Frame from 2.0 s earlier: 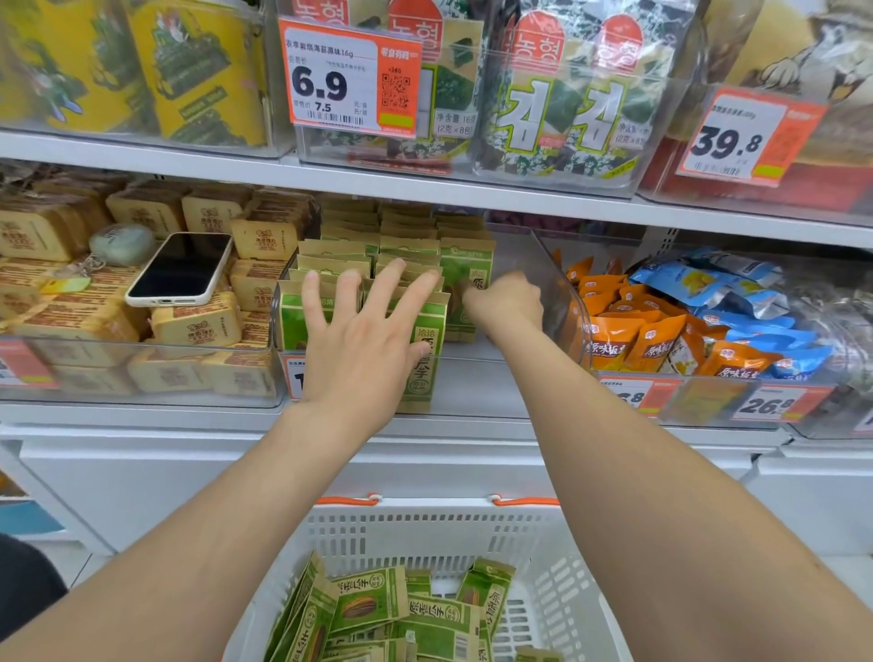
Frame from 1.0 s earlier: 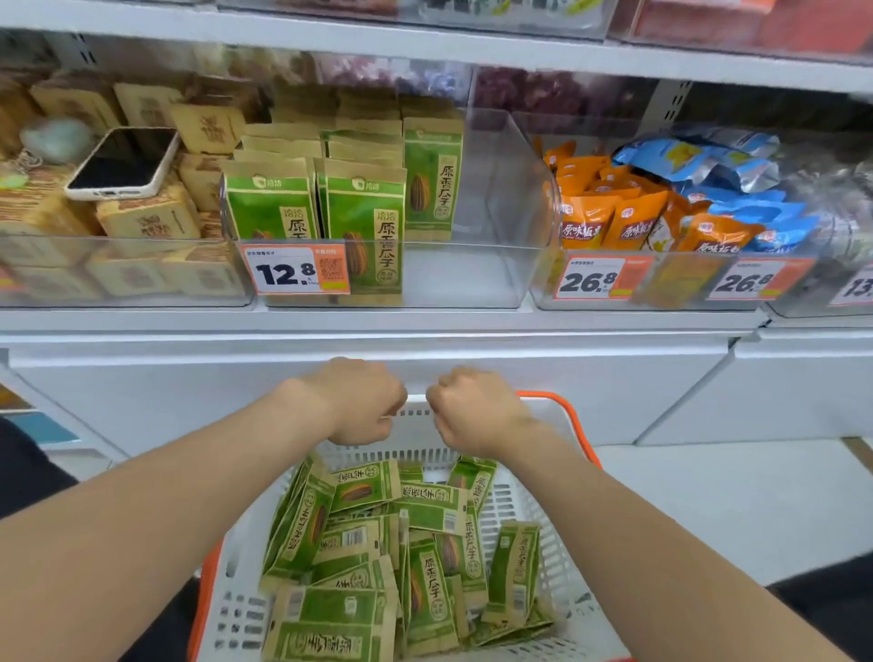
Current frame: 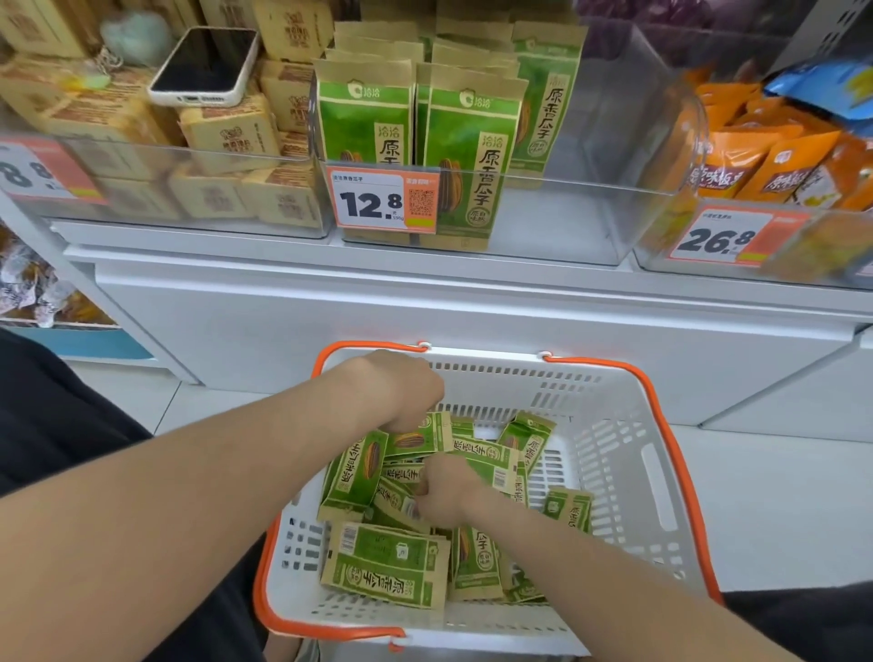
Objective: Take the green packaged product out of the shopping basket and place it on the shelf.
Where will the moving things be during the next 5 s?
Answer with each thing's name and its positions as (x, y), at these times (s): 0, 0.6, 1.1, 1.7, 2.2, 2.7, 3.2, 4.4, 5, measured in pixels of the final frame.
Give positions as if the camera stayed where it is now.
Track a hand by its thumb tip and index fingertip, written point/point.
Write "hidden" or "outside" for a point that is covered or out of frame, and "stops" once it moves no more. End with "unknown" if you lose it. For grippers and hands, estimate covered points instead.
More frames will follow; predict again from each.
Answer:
green sunflower seed packet: (402, 502) (450, 383) (491, 302) (492, 245) (560, 163) (602, 127) (623, 89) (543, 101) (547, 103)
left hand: (404, 398)/(411, 410) (471, 357)/(431, 367) (451, 245)/(462, 298) (447, 151)/(453, 223) (549, 89)/(499, 165) (575, 219)/(568, 205) (588, 180)/(538, 163) (500, 181)/(476, 54) (497, 182)/(472, 47)
right hand: (430, 500)/(436, 506) (507, 346)/(489, 346) (506, 307)/(505, 300) (542, 198)/(507, 252) (603, 134)/(575, 185) (646, 115)/(606, 135) (587, 37)/(600, 94) (509, 122)/(543, 116) (558, 124)/(576, 130)

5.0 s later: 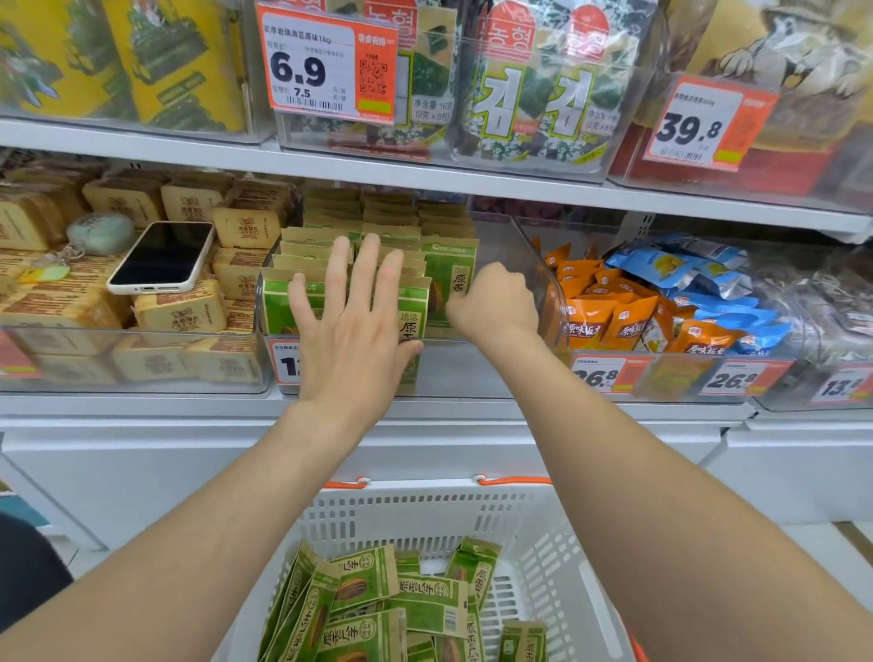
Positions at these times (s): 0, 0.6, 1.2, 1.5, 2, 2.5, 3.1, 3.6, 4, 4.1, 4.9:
green sunflower seed packet: (363, 640) (363, 640) (363, 640) outside (371, 555) (404, 465) (407, 415) (434, 348) (491, 266) (496, 257) (459, 292)
left hand: (416, 345)/(388, 257) (358, 530)/(356, 507) (367, 547)/(362, 536) (369, 546)/(370, 528) (348, 549)/(355, 508) (417, 454)/(381, 443) (381, 346)/(376, 394) (416, 286)/(400, 334) (408, 314)/(409, 257) (409, 327)/(404, 263) (413, 326)/(407, 262)
right hand: (461, 296)/(475, 299) (422, 509)/(409, 511) outside/(389, 633) (386, 645)/(402, 648) (416, 512)/(408, 513) (427, 453)/(411, 428) (436, 388)/(438, 397) (456, 327)/(464, 309) (503, 260)/(518, 237) (508, 252)/(527, 230) (466, 291)/(503, 258)

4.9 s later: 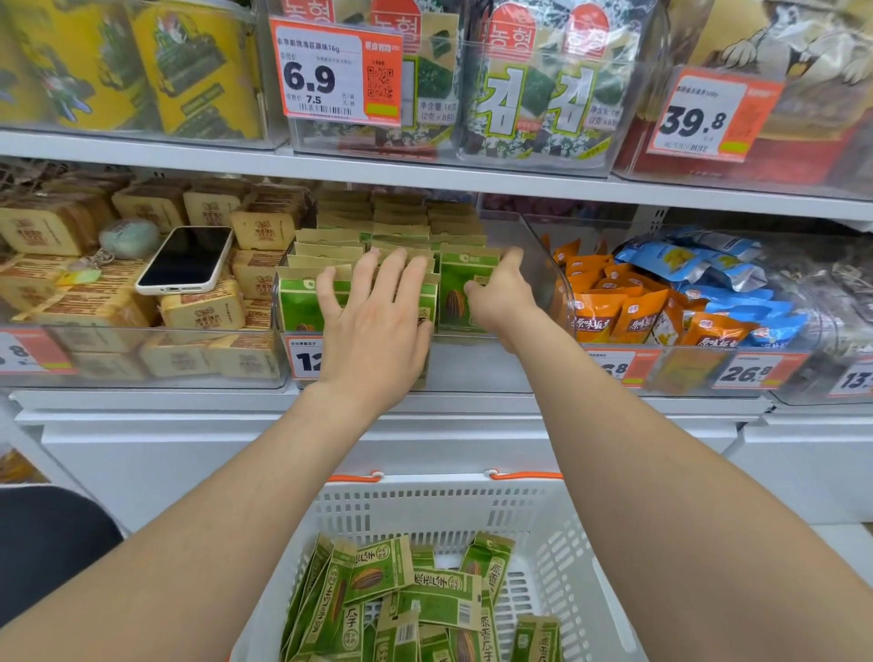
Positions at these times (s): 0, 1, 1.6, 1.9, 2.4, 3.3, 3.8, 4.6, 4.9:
green sunflower seed packet: outside outside outside outside outside (406, 545) (408, 447) (515, 248) (466, 289)
left hand: (422, 321)/(415, 259) (401, 323)/(408, 315) (398, 452)/(392, 443) (366, 514)/(366, 495) (362, 570)/(351, 563) (397, 581)/(388, 525) (397, 394)/(392, 431) (416, 334)/(421, 263) (425, 330)/(406, 261)
right hand: (473, 287)/(510, 254) (476, 273)/(496, 287) (434, 393)/(432, 391) (413, 501)/(409, 498) outside/(351, 656) (424, 525)/(419, 529) (444, 408)/(441, 423) (546, 239)/(556, 225) (483, 275)/(491, 273)

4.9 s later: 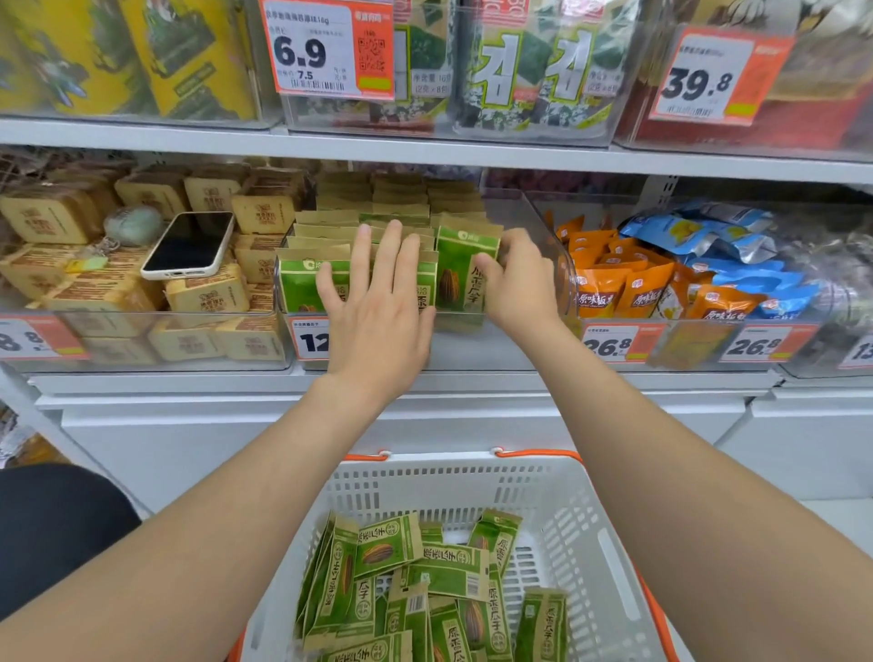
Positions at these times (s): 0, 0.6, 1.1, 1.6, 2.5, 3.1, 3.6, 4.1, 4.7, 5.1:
green sunflower seed packet: (342, 584) (342, 584) (342, 584) (342, 584) (401, 519) (407, 466) (390, 366) (435, 289) (463, 287) (461, 288)
left hand: (426, 308)/(405, 240) (406, 313)/(407, 263) (386, 438)/(378, 442) (317, 530)/(355, 516) (379, 491)/(379, 482) (396, 408)/(382, 454) (335, 328)/(354, 364) (384, 245)/(388, 276) (432, 288)/(410, 238) (420, 304)/(409, 239)
right hand: (483, 253)/(492, 250) (456, 284)/(492, 287) (424, 414)/(426, 410) (421, 521)/(413, 521) (417, 557)/(426, 542) (410, 471)/(413, 453) (409, 351)/(424, 358) (455, 269)/(466, 246) (476, 279)/(489, 261) (466, 290)/(490, 282)

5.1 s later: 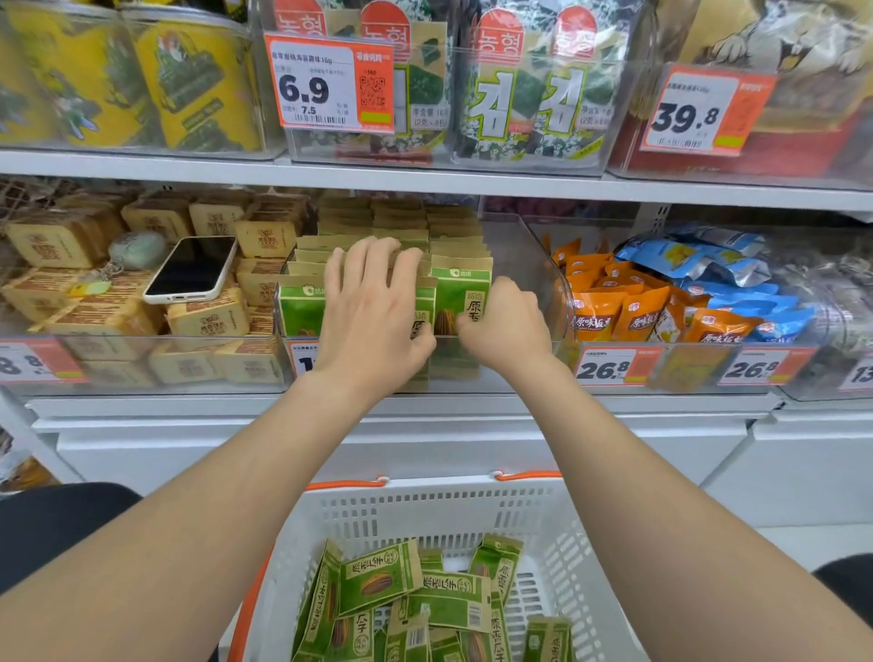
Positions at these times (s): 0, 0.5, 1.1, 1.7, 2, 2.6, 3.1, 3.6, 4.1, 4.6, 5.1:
green sunflower seed packet: (460, 311) (461, 329) (461, 329) (461, 329) (461, 329) (461, 329) (461, 329) (461, 329) (461, 329) hidden hidden
green sunflower seed packet: (321, 601) (321, 601) (321, 601) (330, 611) (393, 571) (432, 516) (434, 461) (446, 390) (511, 243) (464, 324) (463, 320)
left hand: (419, 328)/(408, 264) (425, 383)/(417, 379) (343, 553)/(351, 552) (342, 586)/(338, 589) (382, 548)/(382, 511) (409, 483)/(430, 464) (412, 404)/(402, 447) (407, 354)/(421, 385) (414, 301)/(418, 255) (445, 317)/(417, 258) (438, 325)/(417, 256)
right hand: (465, 313)/(488, 305) (479, 334)/(474, 327) (444, 553)/(439, 559) (428, 576)/(416, 573) (425, 537)/(422, 525) (424, 472)/(427, 472) (445, 402)/(450, 408) (445, 367)/(455, 344) (510, 243)/(526, 223) (460, 321)/(488, 306) (448, 328)/(459, 308)

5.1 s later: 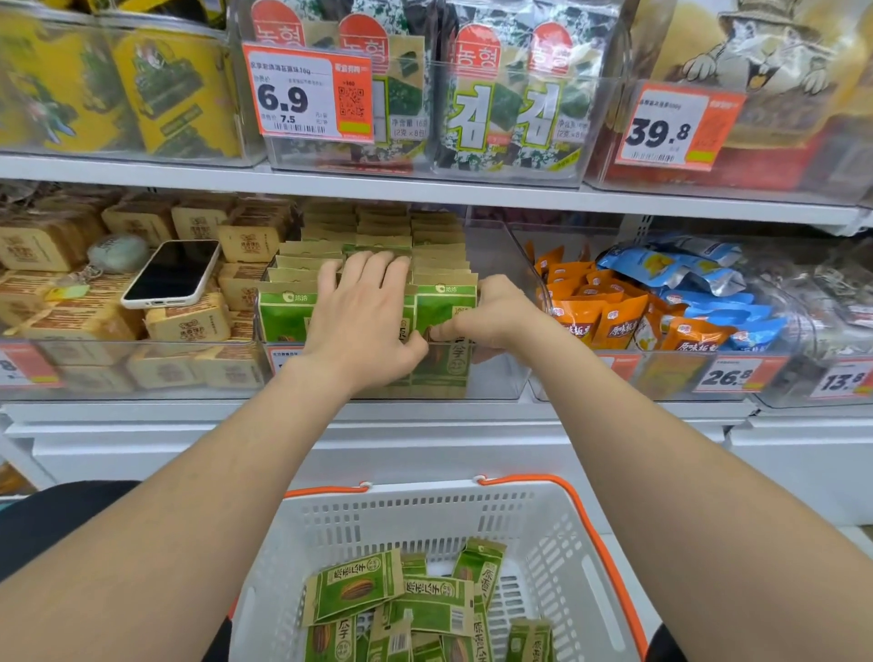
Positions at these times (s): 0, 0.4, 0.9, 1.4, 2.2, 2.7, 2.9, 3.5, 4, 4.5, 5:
green sunflower seed packet: outside outside outside outside outside (421, 565) (418, 522) (431, 411) (482, 257) (449, 321) (441, 329)
left hand: (418, 332)/(398, 263) (414, 341)/(424, 276) (405, 329)/(405, 316) (399, 518)/(400, 525) outside (396, 517)/(402, 524) (370, 490)/(374, 491) (391, 385)/(388, 415) (384, 286)/(400, 261) (419, 324)/(406, 267) (409, 323)/(416, 285)
right hand: (428, 335)/(440, 315) (443, 326)/(445, 336) (452, 340)/(460, 332) (475, 544)/(477, 546) (449, 605)/(446, 608) (442, 587)/(443, 529) (424, 539)/(426, 506) (438, 367)/(460, 350) (483, 241)/(503, 223) (449, 312)/(471, 289) (451, 320)/(481, 278)

